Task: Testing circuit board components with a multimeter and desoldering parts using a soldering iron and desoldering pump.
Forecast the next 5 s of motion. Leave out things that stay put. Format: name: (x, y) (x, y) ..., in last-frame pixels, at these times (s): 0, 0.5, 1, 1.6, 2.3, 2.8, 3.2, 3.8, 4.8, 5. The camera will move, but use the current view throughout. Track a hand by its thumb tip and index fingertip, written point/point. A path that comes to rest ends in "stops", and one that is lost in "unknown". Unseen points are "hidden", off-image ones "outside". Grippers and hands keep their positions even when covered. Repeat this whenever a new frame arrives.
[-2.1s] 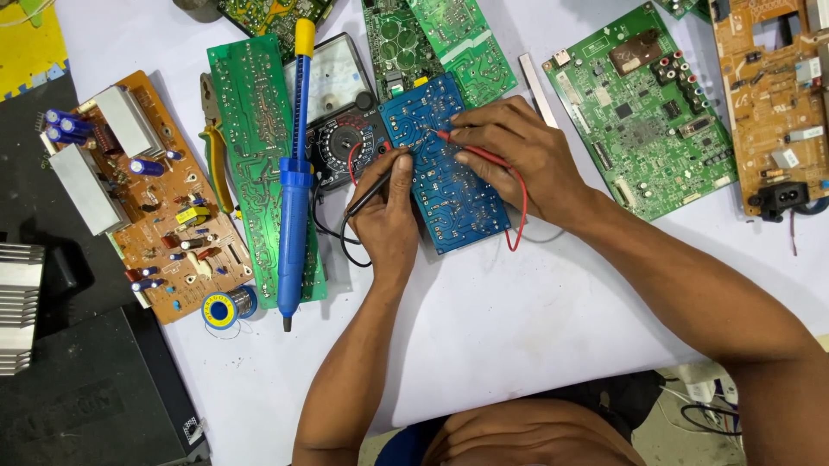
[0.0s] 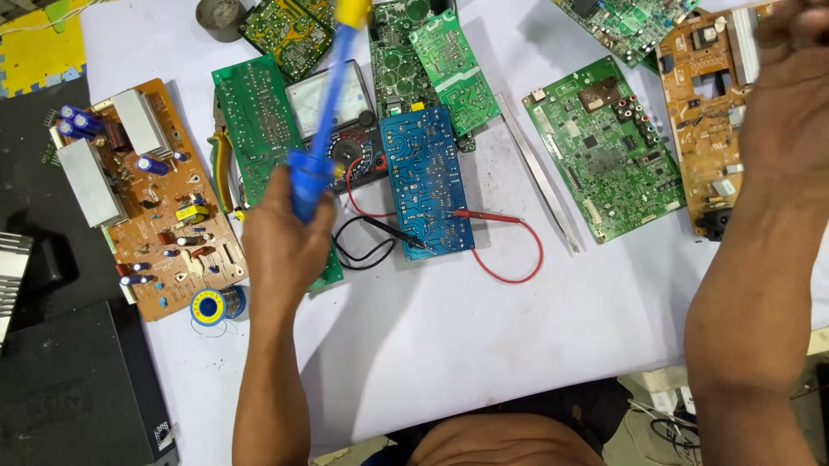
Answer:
blue and yellow desoldering pump: (312, 162) (473, 240) (310, 104) (280, 94) (307, 86) (445, 108) (510, 215) (306, 88) (430, 129) (495, 203)
orange soldering iron: hidden (497, 175) (575, 126) (534, 152) (534, 155) (730, 62) (542, 132) (574, 133) (747, 63) (627, 76)
left hand: (334, 197)/(317, 195) (477, 251)/(461, 217) (359, 103)/(358, 77) (274, 83)/(299, 47) (313, 77)/(334, 41) (469, 142)/(440, 82) (490, 221)/(498, 201) (361, 80)/(355, 64) (457, 161)/(434, 117) (473, 223)/(478, 197)

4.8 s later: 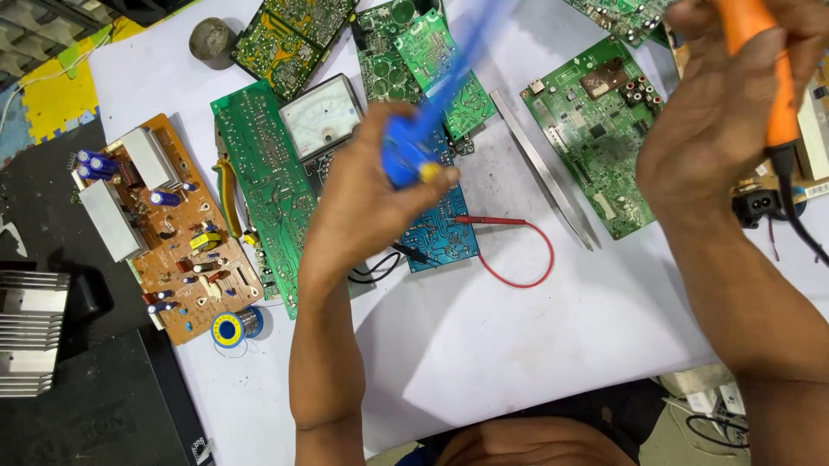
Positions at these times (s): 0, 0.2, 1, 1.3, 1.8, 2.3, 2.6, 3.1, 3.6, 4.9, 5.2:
blue and yellow desoldering pump: (412, 149) (494, 213) (405, 166) (251, 146) (275, 150) (501, 219) (471, 204) (275, 143) (337, 129) (287, 150) (284, 163)
orange soldering iron: (758, 45) (618, 74) (621, 106) (529, 176) (542, 166) (531, 145) (613, 83) (530, 174) (655, 72) (546, 149) (550, 145)
left hand: (444, 179)/(417, 134) (473, 235)/(477, 206) (431, 216)/(424, 160) (217, 141)/(277, 110) (270, 143)/(302, 107) (477, 235)/(482, 211) (491, 244)/(472, 199) (246, 136)/(290, 111) (392, 155)/(378, 122) (266, 145)/(308, 113) (276, 156)/(320, 124)
right hand: (751, 47)/(737, 1) (668, 86)/(614, 35) (598, 89)/(595, 86) (499, 168)/(504, 177) (524, 149)/(519, 154) (556, 163)/(515, 122) (637, 107)/(586, 71) (502, 161)/(504, 181) (681, 80)/(653, 55) (523, 143)/(516, 147) (534, 132)/(525, 137)

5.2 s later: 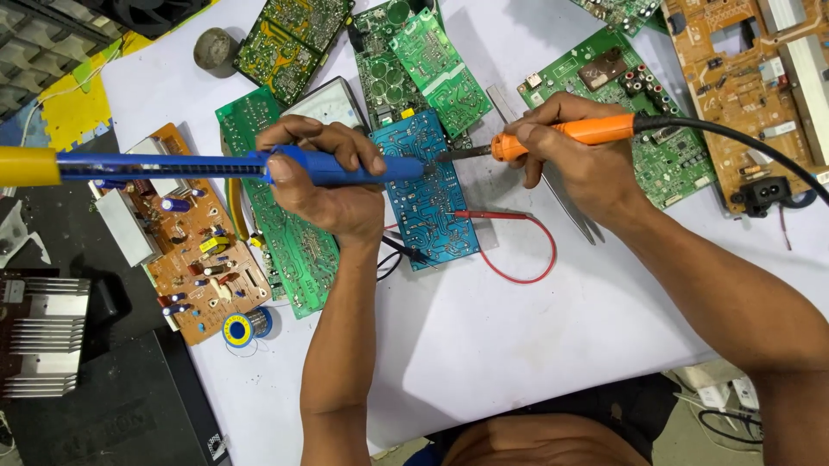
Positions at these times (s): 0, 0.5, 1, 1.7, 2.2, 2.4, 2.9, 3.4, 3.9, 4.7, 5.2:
blue and yellow desoldering pump: (278, 167) (488, 216) (430, 190) (283, 158) (290, 144) (461, 184) (480, 212) (247, 155) (279, 156) (507, 221) (246, 142)
orange soldering iron: (547, 138) (616, 66) (627, 67) (543, 152) (634, 79) (766, 33) (582, 90) (534, 162) (534, 161) (534, 137) (541, 153)
left hand: (270, 160)/(312, 127) (471, 238)/(481, 205) (442, 223)/(431, 190) (268, 146)/(300, 120) (345, 138)/(331, 110) (466, 207)/(452, 180) (481, 235)/(476, 209) (222, 155)/(264, 113) (270, 152)/(297, 113) (496, 241)/(490, 206) (223, 133)/(274, 109)
right hand: (529, 126)/(521, 132) (667, 84)/(602, 27) (616, 60)/(598, 49) (516, 138)/(518, 158) (646, 73)/(626, 64) (786, 44)/outside (593, 108)/(553, 62) (503, 161)/(504, 162) (508, 150)/(508, 159) (569, 145)/(524, 108) (512, 143)/(519, 157)

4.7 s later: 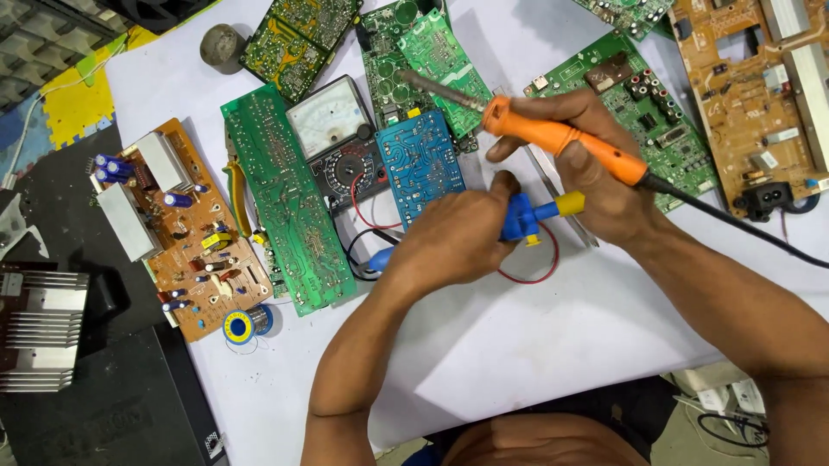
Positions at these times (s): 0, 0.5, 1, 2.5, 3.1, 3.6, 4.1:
blue and yellow desoldering pump: (512, 220) (256, 133) (283, 143) (273, 138) (196, 163) (201, 179) (246, 187)
orange soldering iron: (544, 135) (547, 152) (543, 156) (533, 161) hidden hidden hidden
left hand: (500, 240)/(495, 205) (233, 123)/(283, 102) (281, 133)/(318, 110) (261, 127)/(296, 91) (204, 132)/(213, 104) (233, 189)/(192, 169) (274, 221)/(243, 182)
right hand: (580, 143)/(533, 106) (519, 142)/(525, 156) (518, 144)/(515, 158) (509, 155)/(506, 158) unknown

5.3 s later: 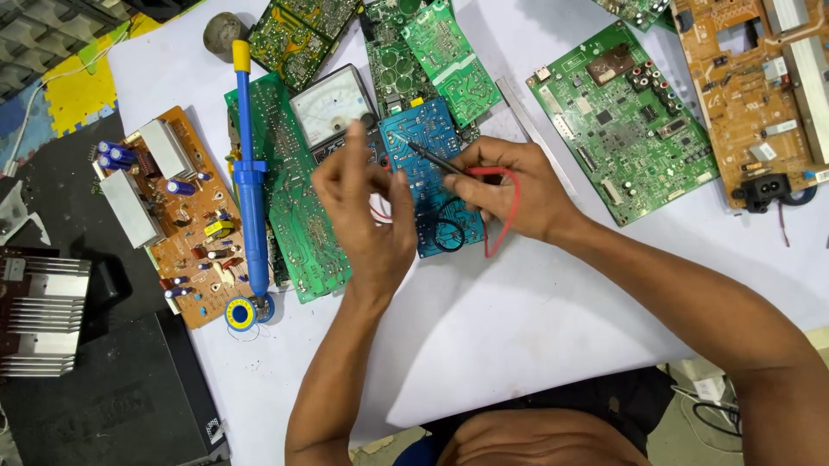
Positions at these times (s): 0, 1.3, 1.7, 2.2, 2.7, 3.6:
black multimeter probe: (437, 159) (386, 200) (392, 212) (393, 214) (388, 212) (381, 217)
left hand: (406, 172)/(385, 129) (414, 175)/(410, 164) (419, 180)/(416, 174) (422, 181)/(418, 174) (418, 177)/(414, 170) (418, 184)/(419, 185)
right hand: (447, 189)/(446, 178) (458, 165)/(453, 149) (458, 170)/(452, 157) (456, 180)/(452, 170) (456, 176)/(453, 166) (463, 177)/(461, 172)

